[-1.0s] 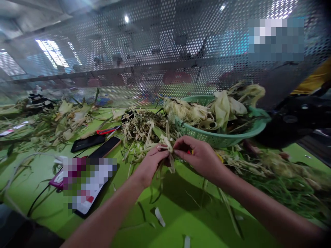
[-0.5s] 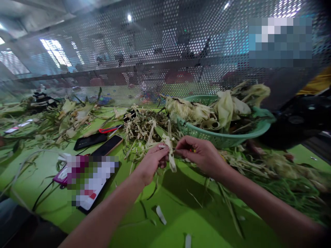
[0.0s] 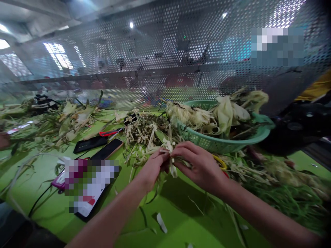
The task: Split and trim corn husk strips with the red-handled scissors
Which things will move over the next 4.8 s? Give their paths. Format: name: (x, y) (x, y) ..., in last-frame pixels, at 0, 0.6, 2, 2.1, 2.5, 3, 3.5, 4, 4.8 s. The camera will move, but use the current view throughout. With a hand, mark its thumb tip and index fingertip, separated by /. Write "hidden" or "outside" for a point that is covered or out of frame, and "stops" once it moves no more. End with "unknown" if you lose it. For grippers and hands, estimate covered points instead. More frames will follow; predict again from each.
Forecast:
left hand: (171, 154)/(170, 157) (179, 160)/(182, 162) (173, 155)/(172, 159) (173, 155)/(171, 160) (173, 156)/(171, 160) (172, 155)/(177, 153) (171, 156)/(174, 163) (168, 152)/(167, 160) (167, 152)/(173, 153)
right hand: (178, 160)/(172, 156) (179, 150)/(179, 151) (175, 160)/(180, 158) (176, 160)/(180, 157) (176, 159)/(177, 157) (174, 160)/(177, 158) (176, 161)/(173, 147) (172, 156)/(177, 166) (178, 153)/(175, 159)

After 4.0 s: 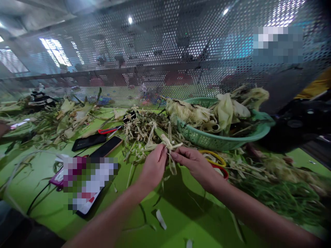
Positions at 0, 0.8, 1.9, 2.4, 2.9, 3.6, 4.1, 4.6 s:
knotted corn husk bundle: (168, 145) (168, 144) (173, 149) (172, 151) (173, 151) (174, 149) (179, 155) (178, 151)
left hand: (168, 149)/(167, 157) (168, 149)/(173, 150) (176, 156)/(177, 153) (178, 157)/(178, 159) (178, 158)/(176, 154) (176, 155)/(175, 153) (179, 167)/(178, 169) (178, 156)/(179, 155)
right hand: (172, 153)/(177, 163) (178, 150)/(176, 156) (179, 152)/(181, 148) (179, 154)/(180, 154) (179, 148)/(183, 148) (183, 144)/(188, 144) (184, 146)/(191, 145) (180, 149)/(184, 147)

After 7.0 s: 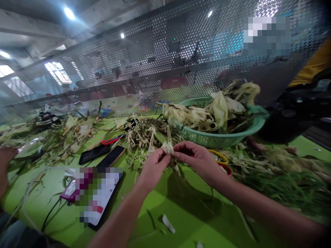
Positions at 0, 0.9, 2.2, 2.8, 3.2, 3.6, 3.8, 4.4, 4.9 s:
knotted corn husk bundle: (168, 148) (171, 150) (164, 155) (135, 146) (141, 148) (140, 147) (141, 147) (127, 141) (129, 140)
long pale corn husk strip: hidden hidden hidden hidden hidden hidden hidden (166, 144) (154, 125)
left hand: (173, 155)/(175, 155) (174, 159)/(176, 162) (161, 148)/(162, 151) (133, 138)/(133, 139) (139, 142)/(139, 142) (140, 143)/(141, 143) (140, 143)/(143, 144) (125, 136)/(127, 139) (126, 137)/(129, 139)
right hand: (174, 153)/(174, 151) (176, 154)/(177, 154) (170, 161)/(170, 160) (216, 167)/(215, 163) (328, 229)/(322, 218) (290, 214)/(286, 204) (210, 176)/(207, 175) (172, 153)/(164, 147) (154, 116)/(154, 114)

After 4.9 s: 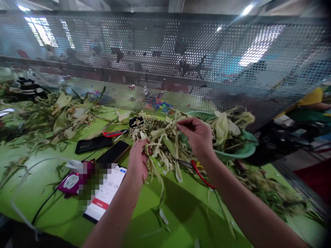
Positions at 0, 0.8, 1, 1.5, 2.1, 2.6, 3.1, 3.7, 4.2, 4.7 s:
long pale corn husk strip: (176, 134) (170, 153) (168, 157) (175, 155) (170, 156) (168, 153) (165, 155) (164, 153) (169, 150) (166, 153)
leaf-shaped corn husk scrap: hidden (195, 194) (197, 203) (193, 208) stops
left hand: (146, 140)/(146, 142) (190, 197)/(191, 201) (192, 206)/(189, 209) (182, 169)/(184, 173) (167, 152)/(167, 154) (164, 147)/(166, 152) (156, 145)/(158, 149) (151, 143)/(151, 146) (170, 150)/(169, 152) (168, 153)/(168, 154)
right hand: (178, 126)/(178, 123) (169, 161)/(168, 161) (167, 161)/(168, 160) (174, 153)/(176, 154) (177, 153)/(174, 158) (175, 158)/(174, 162) (173, 166)/(176, 170) (177, 164)/(180, 169) (177, 156)/(179, 161) (177, 158)/(174, 154)

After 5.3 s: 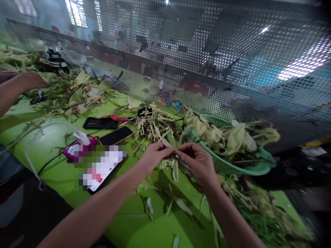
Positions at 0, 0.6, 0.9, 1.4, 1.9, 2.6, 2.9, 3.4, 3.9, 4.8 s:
left hand: (176, 149)/(174, 152) (176, 150)/(174, 152) (178, 151)/(176, 152) (177, 151)/(172, 155) (176, 151)/(174, 157) (175, 152)/(173, 156) (175, 153)/(175, 158) (174, 152)/(175, 155) (173, 153)/(174, 159) (173, 150)/(175, 156)

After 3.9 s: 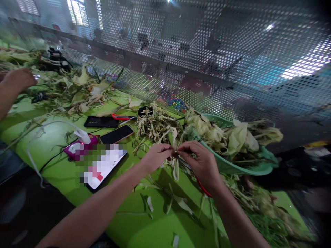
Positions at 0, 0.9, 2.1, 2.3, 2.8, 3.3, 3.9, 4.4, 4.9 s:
left hand: (174, 152)/(174, 158) (174, 149)/(176, 155) stops

